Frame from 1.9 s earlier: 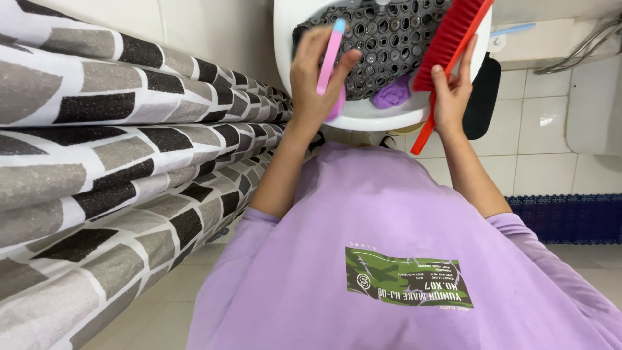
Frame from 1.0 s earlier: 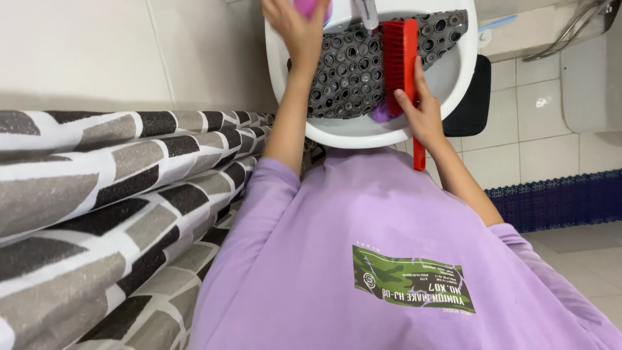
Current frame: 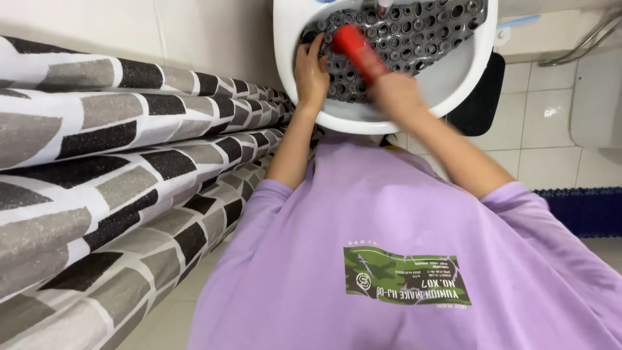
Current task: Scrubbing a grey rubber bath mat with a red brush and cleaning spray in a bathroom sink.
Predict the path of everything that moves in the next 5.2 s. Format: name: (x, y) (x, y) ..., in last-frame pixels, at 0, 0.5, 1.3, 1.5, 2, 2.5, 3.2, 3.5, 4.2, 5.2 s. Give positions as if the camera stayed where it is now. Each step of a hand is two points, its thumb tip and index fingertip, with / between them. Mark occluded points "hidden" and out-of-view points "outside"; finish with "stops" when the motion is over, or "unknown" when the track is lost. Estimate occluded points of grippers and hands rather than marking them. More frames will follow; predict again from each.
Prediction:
red scrub brush: (369, 64) (368, 56) (352, 84) (435, 47) (432, 42) (438, 46) (466, 48) (454, 43) (457, 34) (435, 50)
grey rubber bath mat: (387, 45) (390, 46) (382, 42) (376, 47) (375, 50) (378, 48) (379, 42) (385, 42) (382, 45) (385, 48)
left hand: (320, 60)/(319, 33) (321, 60)/(311, 39) (323, 53)/(317, 42) (321, 51)/(316, 43) (322, 51)/(317, 43) (336, 60)/(323, 39) (333, 76)/(355, 54) (340, 58)/(341, 38) (369, 97)/(366, 38) (364, 92)/(343, 36)
right hand: (378, 91)/(388, 90) (372, 84)/(382, 76) (372, 106)/(376, 91) (429, 79)/(438, 64) (424, 69)/(431, 61) (435, 73)/(441, 23) (464, 48)/(460, 47) (453, 45)/(458, 27) (442, 46)/(479, 10) (428, 79)/(441, 39)

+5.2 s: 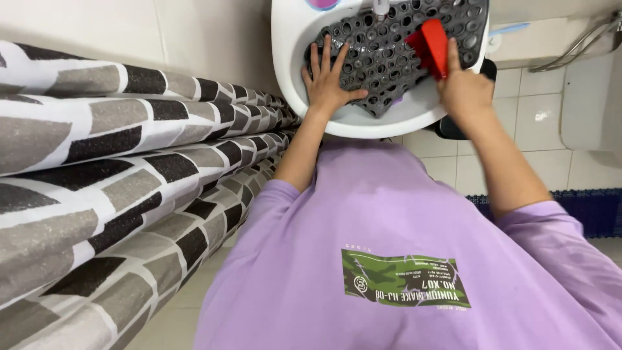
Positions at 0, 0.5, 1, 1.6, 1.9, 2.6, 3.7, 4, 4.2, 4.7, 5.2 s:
red scrub brush: (437, 54) (411, 71) (440, 52) (454, 60) (437, 66) (462, 69) (461, 70) (459, 70) (459, 68) (455, 68) (384, 71)
pink spray bottle: (323, 4) (323, 4) (325, 68) (328, 145) (322, 153) (344, 139) (361, 135) (349, 147) (331, 153) (311, 163) (315, 164)
left hand: (367, 95)/(346, 40) (356, 16)/outside unknown
right hand: (430, 83)/(443, 43) (406, 94)/(422, 51) (430, 68)/(440, 51) (449, 72)/(460, 58) (430, 80)/(442, 66) (453, 79)/(454, 72) (454, 81)/(452, 77) (453, 79)/(450, 74) (453, 79)/(451, 71) (452, 78)/(451, 70) (383, 97)/(395, 71)

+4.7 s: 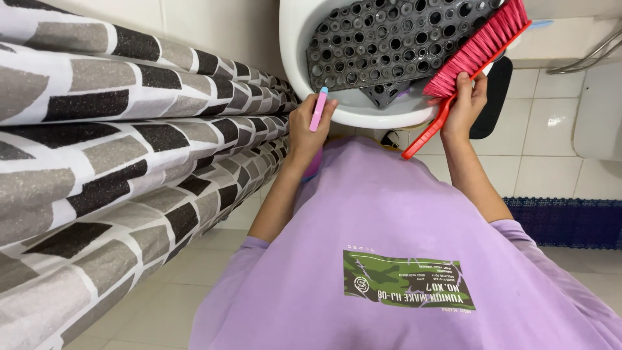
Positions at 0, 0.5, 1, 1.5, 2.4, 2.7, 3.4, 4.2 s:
red scrub brush: (470, 60) (396, 59) (421, 61) (449, 63) (470, 61) (469, 60) stops
pink spray bottle: (313, 148) (318, 148) (327, 142) (337, 133) (348, 128) (349, 128) (350, 130) (338, 137)
left hand: (334, 100)/(325, 109) (340, 102)/(330, 114) (352, 104)/(341, 112) (379, 100)/(368, 86) (400, 97)/(387, 97) (401, 96)/(394, 97) (401, 98)/(390, 98) (355, 96)/(347, 101)
right hand: (466, 71)/(465, 63) (393, 85)/(407, 60) (409, 82)/(416, 67) (439, 76)/(440, 65) (461, 74)/(459, 65) stops

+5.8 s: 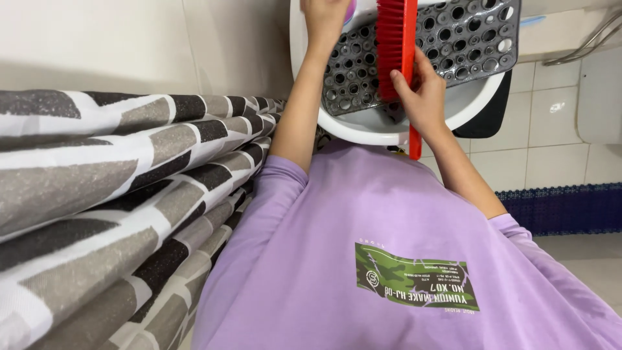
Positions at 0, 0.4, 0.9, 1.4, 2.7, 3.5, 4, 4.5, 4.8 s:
red scrub brush: (401, 53) (380, 80) (411, 78) (419, 78) (374, 117) (465, 73) (450, 72) (476, 65) (374, 90)
grey rubber bath mat: (418, 53) (415, 47) (427, 58) (431, 60) (424, 65) (418, 65) (416, 62) (419, 63) (421, 55)
right hand: (395, 74)/(411, 45) (405, 99)/(403, 78) (426, 103)/(428, 87) (433, 106)/(433, 96) (388, 142)/(382, 122) (457, 106)/(458, 78) (445, 111)/(447, 90) (456, 87)/(467, 51) (390, 114)/(388, 96)

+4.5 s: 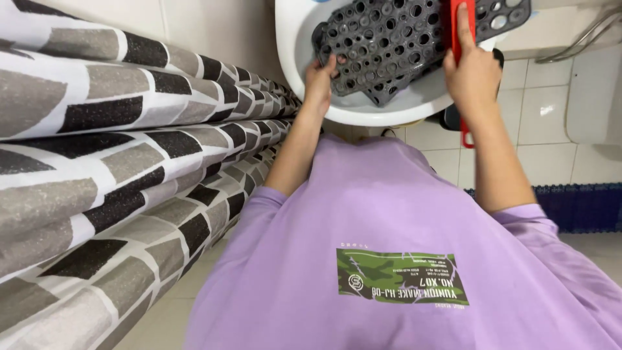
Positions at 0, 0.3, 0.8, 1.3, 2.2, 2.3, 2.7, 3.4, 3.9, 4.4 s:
red scrub brush: (462, 37) (361, 65) (387, 55) (450, 33) (403, 48) (396, 42) (394, 25) (418, 25) (416, 31) (415, 33)
pink spray bottle: outside outside outside outside outside outside outside (338, 85) (335, 148) (344, 148)
left hand: (333, 57)/(332, 53) (331, 70)/(334, 56) (332, 64)/(336, 54) (328, 67)/(333, 57) (327, 47)/(311, 37) (332, 49)/(311, 36) outside (339, 45)/(327, 22) (360, 96)/(353, 107) (367, 101)/(353, 115)
right hand: (442, 60)/(453, 23) (377, 90)/(375, 72) (401, 82)/(407, 72) (452, 55)/(459, 9) (403, 82)/(400, 38) (398, 72)/(392, 33) (397, 52)/(389, 11) (417, 52)/(418, 11) (419, 56)/(420, 16) (417, 58)/(417, 18)

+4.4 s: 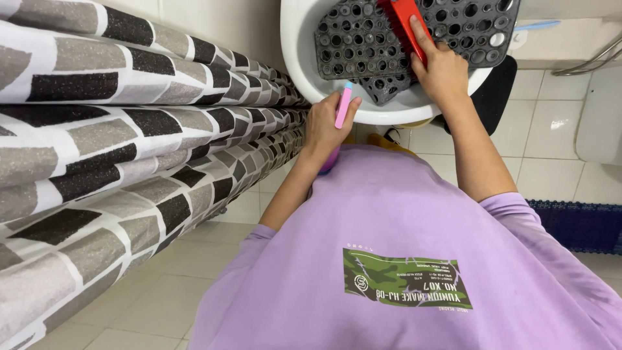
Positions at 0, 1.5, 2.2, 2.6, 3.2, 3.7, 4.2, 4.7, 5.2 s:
red scrub brush: (413, 33) (484, 39) (492, 50) (492, 49) (435, 52) (435, 47) (434, 49) stops
pink spray bottle: (331, 144) (354, 129) (372, 121) (369, 124) (362, 126) (336, 132) (325, 139) (320, 143) (326, 127)
left hand: (357, 97)/(343, 111) (397, 87)/(382, 93) (426, 86)/(411, 88) (413, 82)/(401, 83) (404, 82)/(392, 79) (362, 83)/(353, 87) (349, 98)/(339, 93) (337, 94)/(332, 97) (335, 88)/(322, 81)
right hand: (414, 58)/(416, 17) (475, 54)/(515, 18) (480, 63)/(524, 34) (479, 65)/(522, 36) (422, 80)/(449, 41) (423, 77)/(449, 39) (422, 78)/(445, 40) stops

